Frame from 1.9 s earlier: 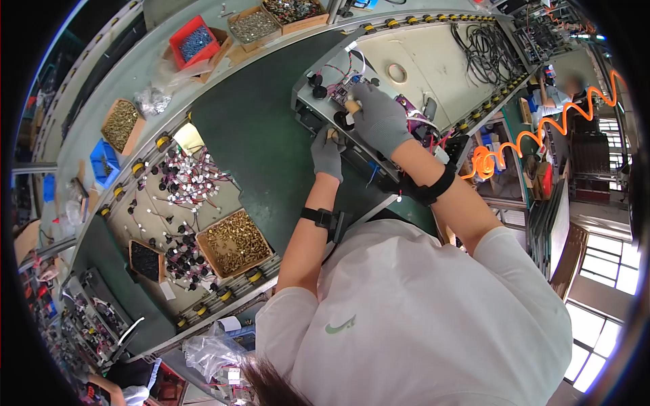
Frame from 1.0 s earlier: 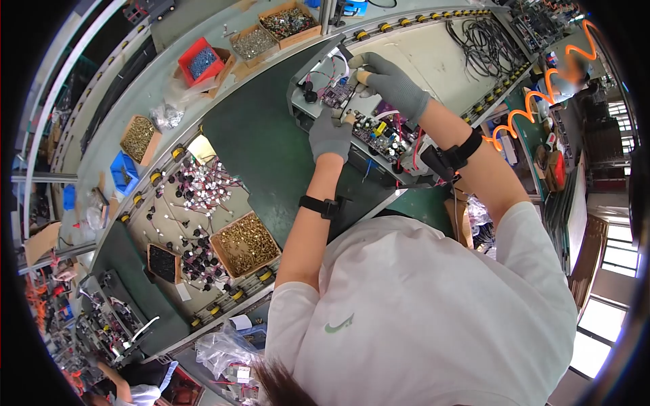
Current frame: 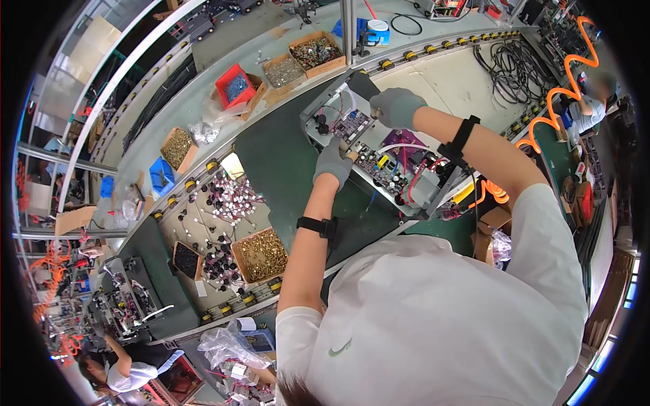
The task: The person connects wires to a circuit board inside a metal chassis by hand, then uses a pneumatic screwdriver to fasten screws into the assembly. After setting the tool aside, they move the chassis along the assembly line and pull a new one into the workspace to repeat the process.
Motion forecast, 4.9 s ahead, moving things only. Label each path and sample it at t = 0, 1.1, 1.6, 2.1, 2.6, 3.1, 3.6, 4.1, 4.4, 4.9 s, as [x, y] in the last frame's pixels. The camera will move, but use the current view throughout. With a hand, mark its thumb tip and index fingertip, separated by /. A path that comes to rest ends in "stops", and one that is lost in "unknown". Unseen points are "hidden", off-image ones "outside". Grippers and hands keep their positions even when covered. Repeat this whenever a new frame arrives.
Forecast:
left hand: [353, 155]/[342, 148] [340, 165]/[342, 162] [352, 166]/[353, 165] [346, 165]/[343, 159] [341, 160]/[333, 158] [351, 155]/[339, 149] [348, 160]/[342, 152] [352, 157]/[345, 144] stops
right hand: [383, 115]/[379, 113] [390, 117]/[387, 116] [369, 113]/[365, 113] [367, 118]/[363, 116] [371, 118]/[365, 115] [361, 145]/[352, 142] [355, 126]/[349, 128] [357, 133]/[351, 129] stops

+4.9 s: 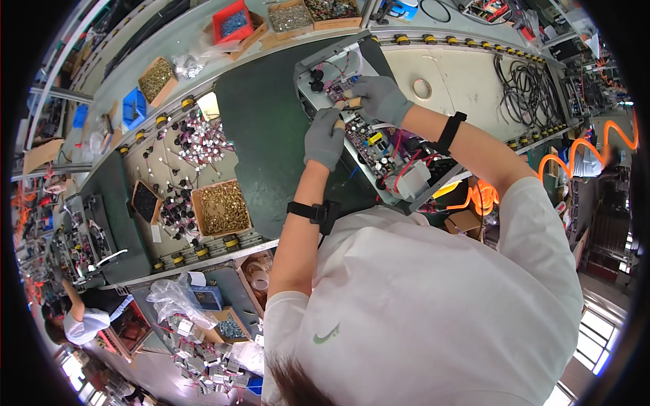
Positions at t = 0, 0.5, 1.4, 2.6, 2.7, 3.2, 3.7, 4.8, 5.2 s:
open metal chassis with circuit boards: [371, 124] [371, 124] [371, 124] [370, 126] [371, 125] [371, 128] [372, 126] [392, 119] [444, 115]
left hand: [339, 123]/[339, 106] [339, 127]/[342, 108] [344, 133]/[342, 112] [334, 134]/[325, 130] [338, 143]/[330, 133] [344, 151]/[332, 133] [321, 154]/[318, 153] [379, 147]/[370, 139] [257, 175]/[247, 171]
right hand: [360, 99]/[348, 93] [362, 103]/[351, 95] [370, 117]/[368, 111] [418, 139]/[414, 124] [419, 146]/[416, 132] [414, 149]/[413, 138] [413, 151]/[413, 142] [448, 157]/[445, 143] [499, 148]/[509, 136]

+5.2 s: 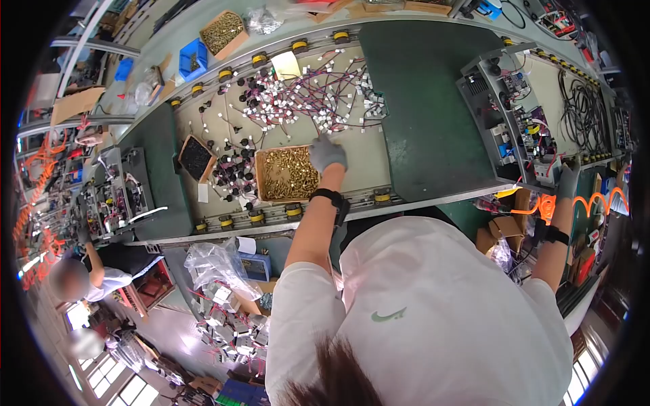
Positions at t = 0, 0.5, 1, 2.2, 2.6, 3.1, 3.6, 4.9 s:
open metal chassis with circuit boards: [520, 120] [514, 121] [515, 119] [518, 121] [519, 120] [523, 118] [488, 113] [487, 110]
red and blue wire harness with white connectors: hidden hidden hidden hidden hidden [354, 140] [341, 107] [467, 147]
left hand: [337, 144]/[325, 138] [317, 140]/[314, 138] [342, 140]/[331, 132] [359, 123]/[350, 114] [370, 129]/[362, 122] [325, 138]/[327, 145] [352, 122]/[348, 133] [483, 154]/[482, 153]
right hand: [564, 163]/[572, 154] [566, 164]/[570, 153] [566, 166]/[567, 154] [564, 167]/[567, 157] [564, 168]/[567, 159] [561, 168]/[563, 164] [535, 174]/[540, 164] [520, 139]/[510, 136]

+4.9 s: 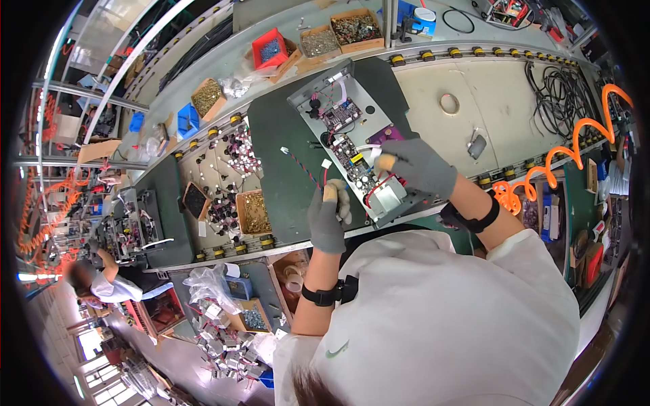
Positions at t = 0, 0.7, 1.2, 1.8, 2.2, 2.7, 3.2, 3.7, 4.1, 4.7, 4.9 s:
red and blue wire harness with white connectors: [317, 183] [331, 193] [305, 189] [276, 192] [309, 193] [304, 192] [291, 203] [293, 208] [292, 211] stops
left hand: [332, 185]/[340, 183] [338, 203]/[342, 193] [304, 198]/[311, 197] [280, 198]/[291, 198] [324, 193]/[321, 187] [313, 196]/[315, 188] [300, 198]/[306, 196] [297, 203]/[304, 197] [297, 204]/[303, 200] stops
right hand: [383, 161]/[380, 161] [360, 204]/[352, 190] [400, 164]/[402, 161] [372, 157]/[378, 157] [338, 190]/[330, 181] [335, 192]/[318, 174] [339, 137]/[334, 135] [335, 141]/[336, 139] [330, 146]/[332, 139] [334, 138]/[333, 137] [339, 138]/[339, 135]

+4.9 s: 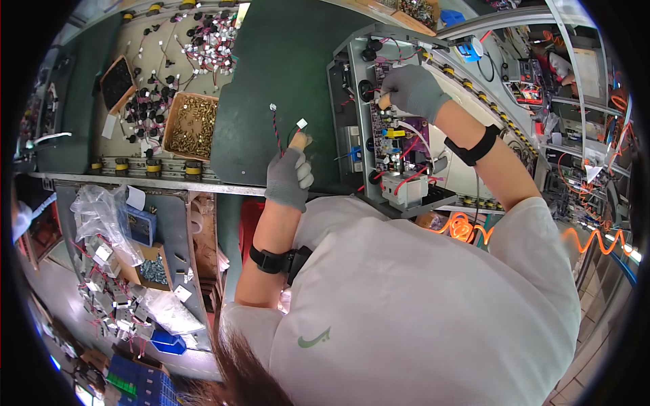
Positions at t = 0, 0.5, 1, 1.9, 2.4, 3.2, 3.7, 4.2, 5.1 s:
red and blue wire harness with white connectors: [280, 150] [273, 151] [275, 150] [275, 150] [277, 148] [291, 139] [349, 126] [354, 150] [341, 132]
left hand: [297, 143]/[303, 138] [289, 145]/[298, 142] [290, 144]/[302, 143] [290, 140]/[300, 142] [292, 141]/[301, 141] [306, 132]/[318, 132] [359, 139]/[365, 144] [378, 161]/[367, 154] [335, 146]/[336, 153]
right hand: [392, 98]/[390, 95] [423, 97]/[416, 87] [410, 87]/[403, 83] [413, 87]/[405, 81] [413, 87]/[404, 82] [413, 90]/[408, 89] [388, 120]/[369, 113] [379, 181]/[376, 167] [423, 160]/[426, 162]

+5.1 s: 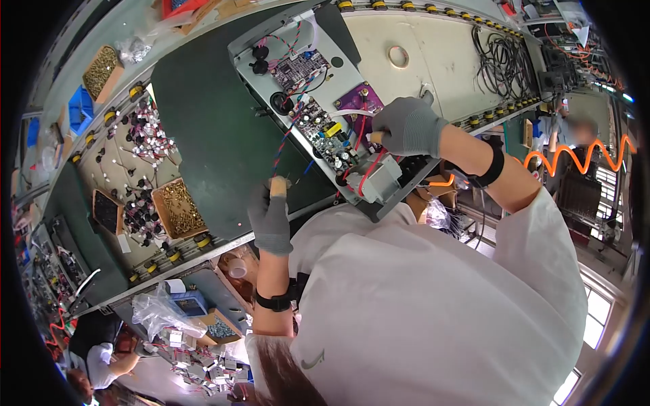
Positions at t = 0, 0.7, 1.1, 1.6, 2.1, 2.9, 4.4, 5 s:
red and blue wire harness with white connectors: [276, 164] [276, 162] [274, 162] [266, 169] [265, 170] [259, 164] stops
left hand: [278, 183]/[285, 185] [276, 178]/[284, 178] [273, 178]/[282, 179] [266, 189]/[274, 181] [268, 186]/[277, 185] [268, 185]/[273, 177] [260, 186]/[265, 178] [261, 180]/[270, 174]
right hand: [377, 138]/[385, 135] [381, 145]/[389, 141] [379, 147]/[389, 144] [386, 140]/[387, 136] [376, 139]/[373, 134] [372, 142]/[365, 139] [367, 148]/[374, 142] [359, 151]/[371, 145]

